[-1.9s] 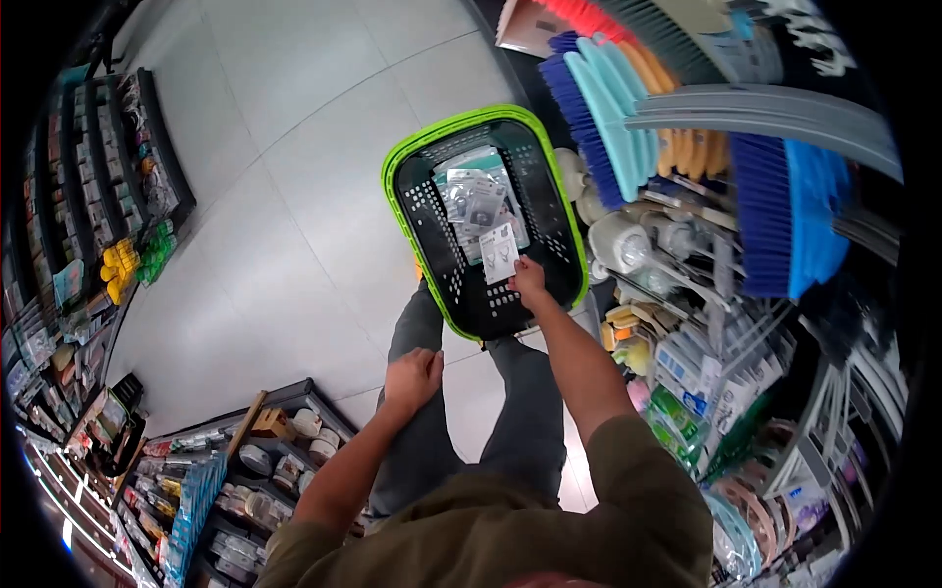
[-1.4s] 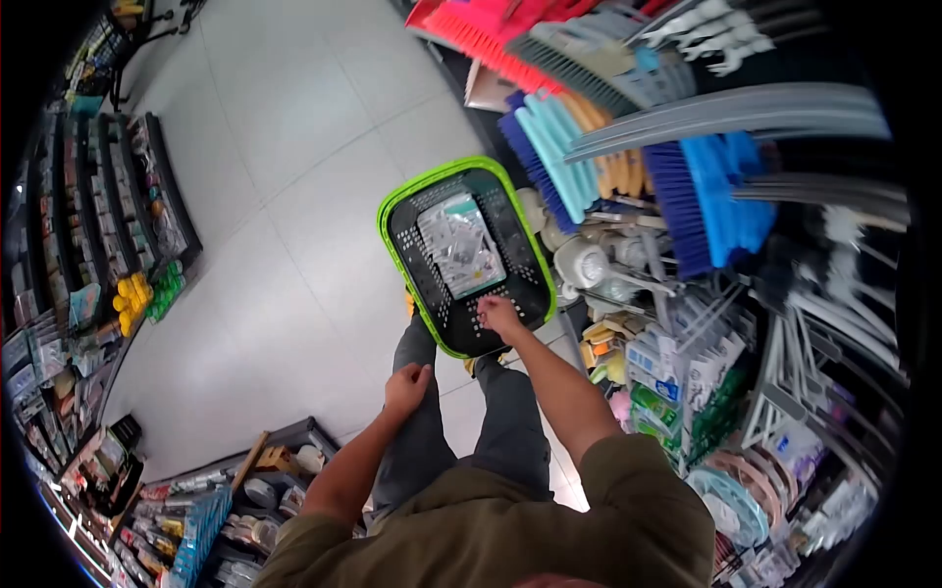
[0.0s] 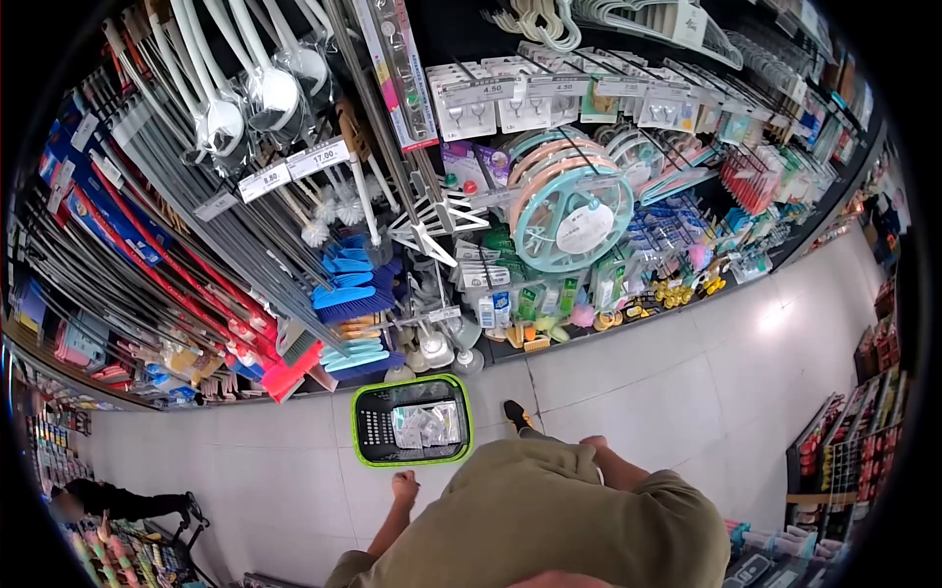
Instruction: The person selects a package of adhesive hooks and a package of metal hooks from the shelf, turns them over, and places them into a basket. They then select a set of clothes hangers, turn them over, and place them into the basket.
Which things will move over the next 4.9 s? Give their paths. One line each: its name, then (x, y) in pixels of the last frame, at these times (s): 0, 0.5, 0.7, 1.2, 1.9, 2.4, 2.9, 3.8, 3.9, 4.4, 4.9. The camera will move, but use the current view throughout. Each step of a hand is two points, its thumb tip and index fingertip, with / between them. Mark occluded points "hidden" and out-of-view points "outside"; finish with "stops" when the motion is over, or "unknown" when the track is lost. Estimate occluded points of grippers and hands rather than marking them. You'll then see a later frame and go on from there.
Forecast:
left hand: (412, 471)/(412, 477) (445, 516)/(447, 521) (451, 519)/(454, 524) (500, 493)/(496, 498) (522, 538)/(517, 544) (514, 502)/(506, 502) (508, 503)/(495, 502) (504, 497)/(487, 492) (508, 494)/(491, 487) (545, 490)/(537, 486) (557, 484)/(545, 486)
right hand: (579, 453)/(577, 454) (610, 465)/(608, 463) (607, 425)/(605, 424) (646, 431)/(644, 431) (646, 401)/(643, 402) (661, 456)/(661, 456) (648, 461)/(646, 455) (644, 439)/(640, 440) (647, 447)/(644, 446) (675, 452)/(674, 448) (691, 393)/(688, 395)

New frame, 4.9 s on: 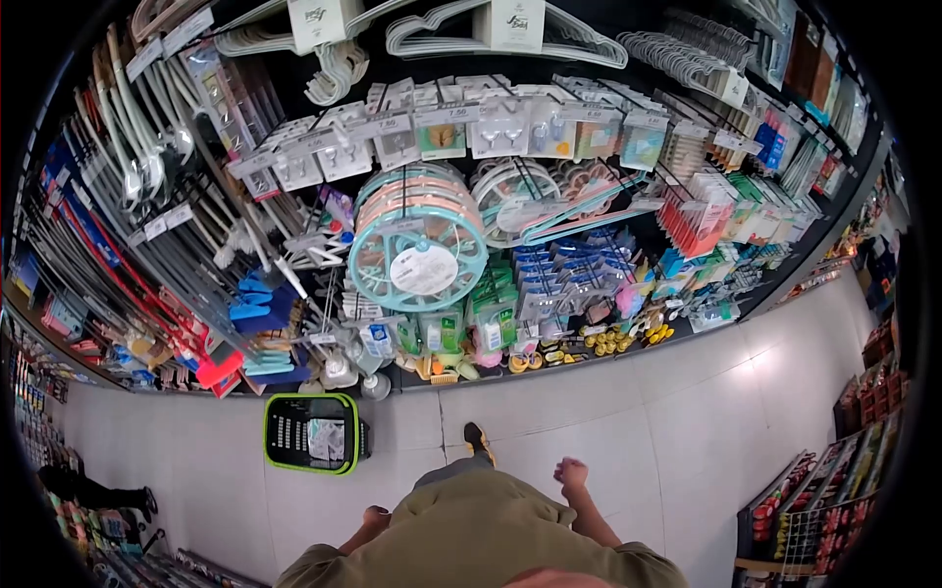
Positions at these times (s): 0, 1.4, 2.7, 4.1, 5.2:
set of pale blue clothes hangers with white label: (517, 24) (521, 25) (602, 134) (326, 494) (304, 445)
left hand: (396, 515)/(387, 514) (464, 486)/(461, 487) (421, 403)/(426, 407) (321, 562)/(288, 552) (274, 479)/(251, 463)
right hand: (565, 456)/(562, 458) (583, 56)/outside (676, 173)/(668, 99) (354, 479)/(315, 451) (294, 416)/(300, 427)

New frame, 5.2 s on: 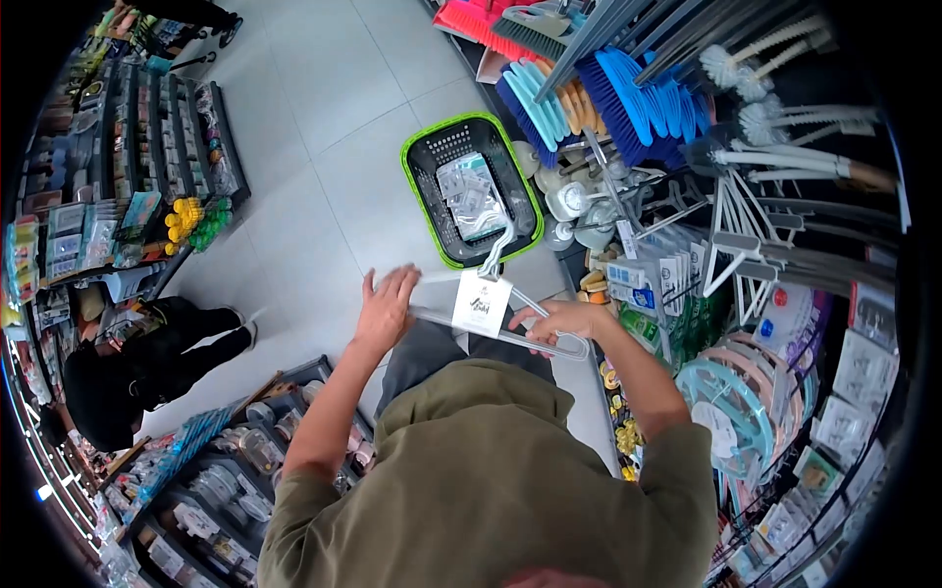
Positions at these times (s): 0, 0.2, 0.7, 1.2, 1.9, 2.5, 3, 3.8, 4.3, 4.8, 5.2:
set of pale blue clothes hangers with white label: (481, 304) (508, 255) (501, 205) (494, 192) (472, 202) stops
left hand: (412, 318)/(410, 274) (415, 276)/(398, 242) (405, 293)/(400, 280) (404, 255)/(403, 253) (108, 555)/(276, 576) (106, 555)/outside outside outside unknown
right hand: (532, 338)/(515, 329) (526, 284)/(519, 273) (499, 211)/(499, 208) (500, 208)/(505, 208) (553, 281)/(553, 283) (468, 391)/(473, 388) (489, 399)/(493, 397) (506, 414)/(508, 414) (516, 395)/(518, 393) (504, 405)/(508, 404) (494, 411)/(500, 407)

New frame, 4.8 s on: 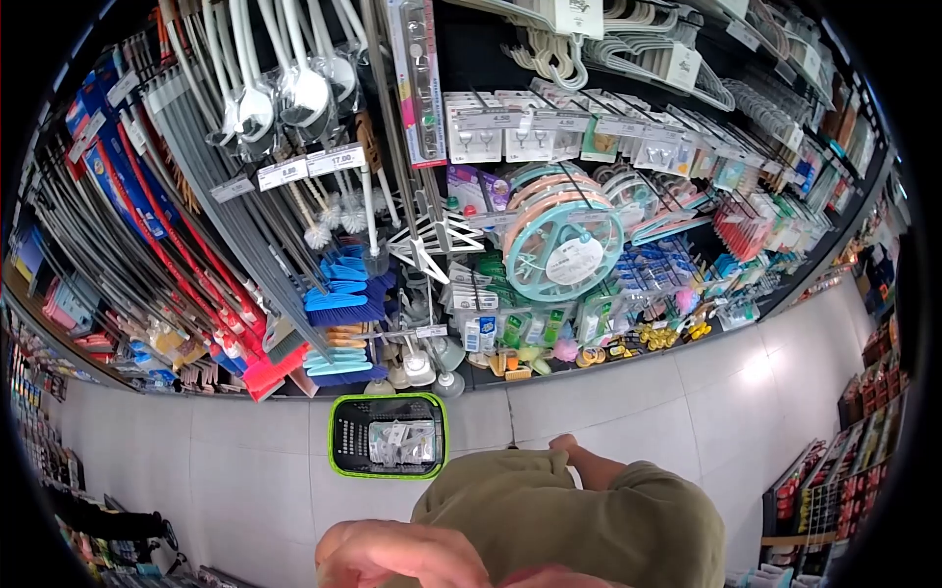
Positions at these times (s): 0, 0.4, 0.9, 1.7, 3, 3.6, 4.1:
left hand: outside (316, 587)/outside (348, 574)/(512, 576) (502, 431)/(503, 430) (474, 438)/(462, 401) (464, 450)/(476, 437) (464, 452)/(479, 434)
right hand: (554, 456)/(556, 453) (562, 466)/(560, 461) (563, 469)/(564, 468) (578, 444)/(580, 442) (470, 391)/(470, 394) (489, 433)/(489, 434) (491, 433)/(491, 432)

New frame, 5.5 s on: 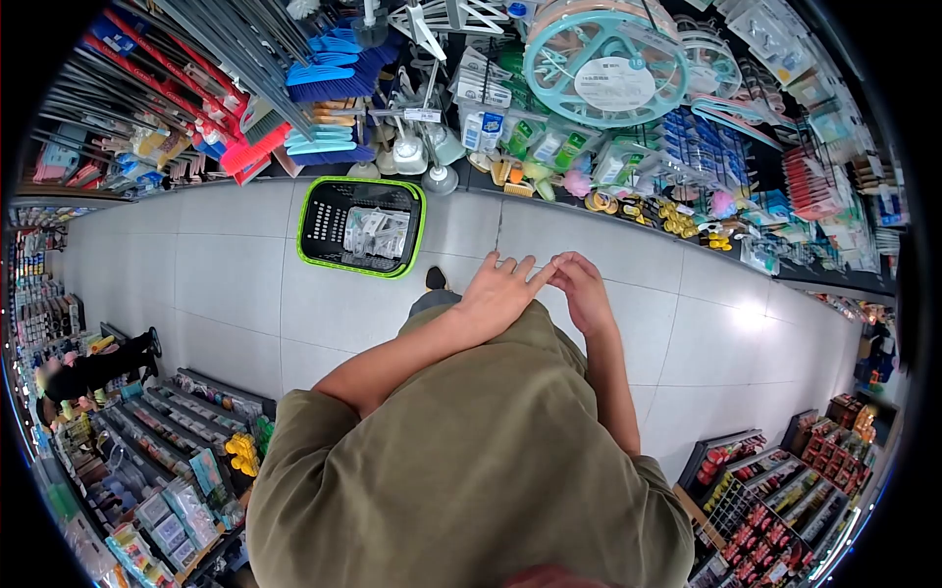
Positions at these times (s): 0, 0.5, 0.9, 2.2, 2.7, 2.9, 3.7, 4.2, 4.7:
left hand: (524, 291)/(546, 259) (562, 303)/(576, 260) (575, 277)/(596, 233) (621, 210)/(619, 162) (647, 224)/(651, 183) (648, 219)/(656, 178) (591, 159)/(608, 164) (627, 173)/(648, 184) (650, 188)/(659, 192)
right hand: (563, 262)/(557, 264) (584, 259)/(573, 257) (610, 231)/(605, 229) (631, 160)/(625, 159) (656, 179)/(652, 178) (661, 176)/(655, 173) (629, 174)/(625, 156) (648, 191)/(651, 175) (665, 194)/(664, 183)

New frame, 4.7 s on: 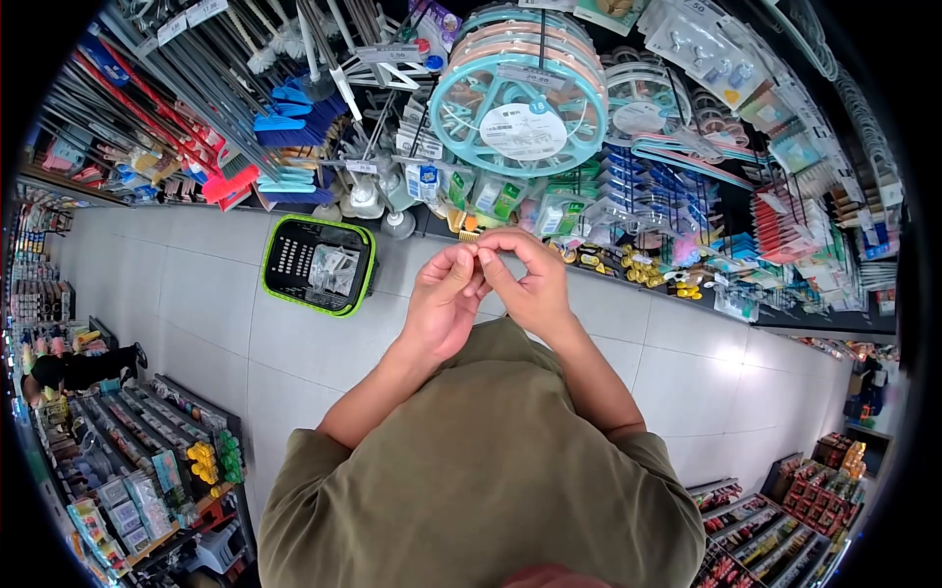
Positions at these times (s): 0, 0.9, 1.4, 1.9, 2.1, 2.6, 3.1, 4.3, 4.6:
left hand: (460, 253)/(476, 256) (470, 244)/(481, 231) (467, 225)/(485, 212) (498, 234)/(498, 216) (503, 234)/(501, 217) (506, 232)/(513, 221) (528, 272)/(536, 274) (541, 285)/(545, 282) (569, 273)/(579, 273)
right hand: (485, 257)/(485, 245) (487, 238)/(483, 229) (489, 226)/(490, 216) (508, 222)/(512, 211) (512, 220)/(517, 211) (512, 250)/(504, 243) (544, 279)/(510, 290) (560, 285)/(530, 303) (619, 271)/(575, 291)

